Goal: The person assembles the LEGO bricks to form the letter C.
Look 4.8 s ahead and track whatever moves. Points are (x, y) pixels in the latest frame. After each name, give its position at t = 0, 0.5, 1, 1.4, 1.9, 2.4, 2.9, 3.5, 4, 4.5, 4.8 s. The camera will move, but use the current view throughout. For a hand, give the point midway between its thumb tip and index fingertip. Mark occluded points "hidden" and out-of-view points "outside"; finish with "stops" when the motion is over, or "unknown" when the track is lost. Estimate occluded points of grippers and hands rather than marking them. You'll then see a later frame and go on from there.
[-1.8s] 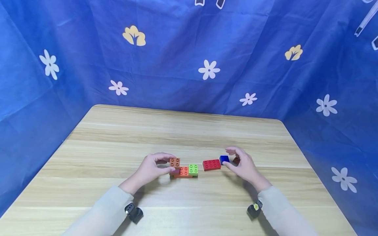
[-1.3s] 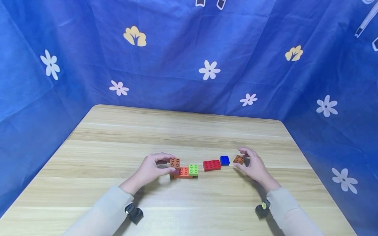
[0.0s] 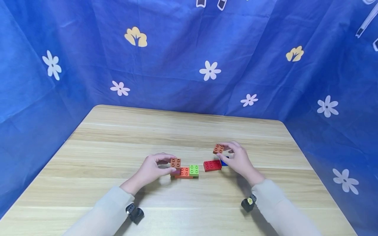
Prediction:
brown square LEGO brick: (219, 149) (194, 153) (179, 158) (176, 160) stops
right hand: (209, 150) (184, 153) (169, 159) (165, 161) (166, 162) (166, 162) (166, 162) (183, 161) (198, 165) (200, 166) (198, 159)

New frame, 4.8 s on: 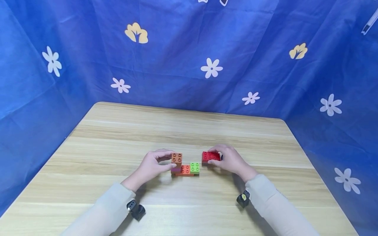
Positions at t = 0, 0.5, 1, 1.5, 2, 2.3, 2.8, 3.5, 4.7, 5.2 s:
long red LEGO brick: (211, 157) (195, 152) (188, 154) stops
blue square LEGO brick: (227, 157) (227, 157) (227, 157) (227, 157) (227, 157) (227, 157) (227, 157) (227, 157) (220, 157) (206, 160)
right hand: (199, 157) (183, 153) (174, 156) (173, 156) (174, 157) (174, 157) (179, 156) (203, 157) (210, 158) (195, 162)

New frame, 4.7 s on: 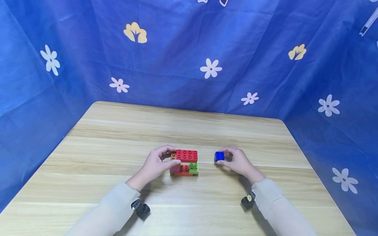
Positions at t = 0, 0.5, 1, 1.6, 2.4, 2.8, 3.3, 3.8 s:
blue square LEGO brick: (220, 157) (206, 160) (199, 162) (199, 159) (199, 159) (199, 159) (199, 159) hidden
right hand: (209, 158) (194, 162) (186, 163) stops

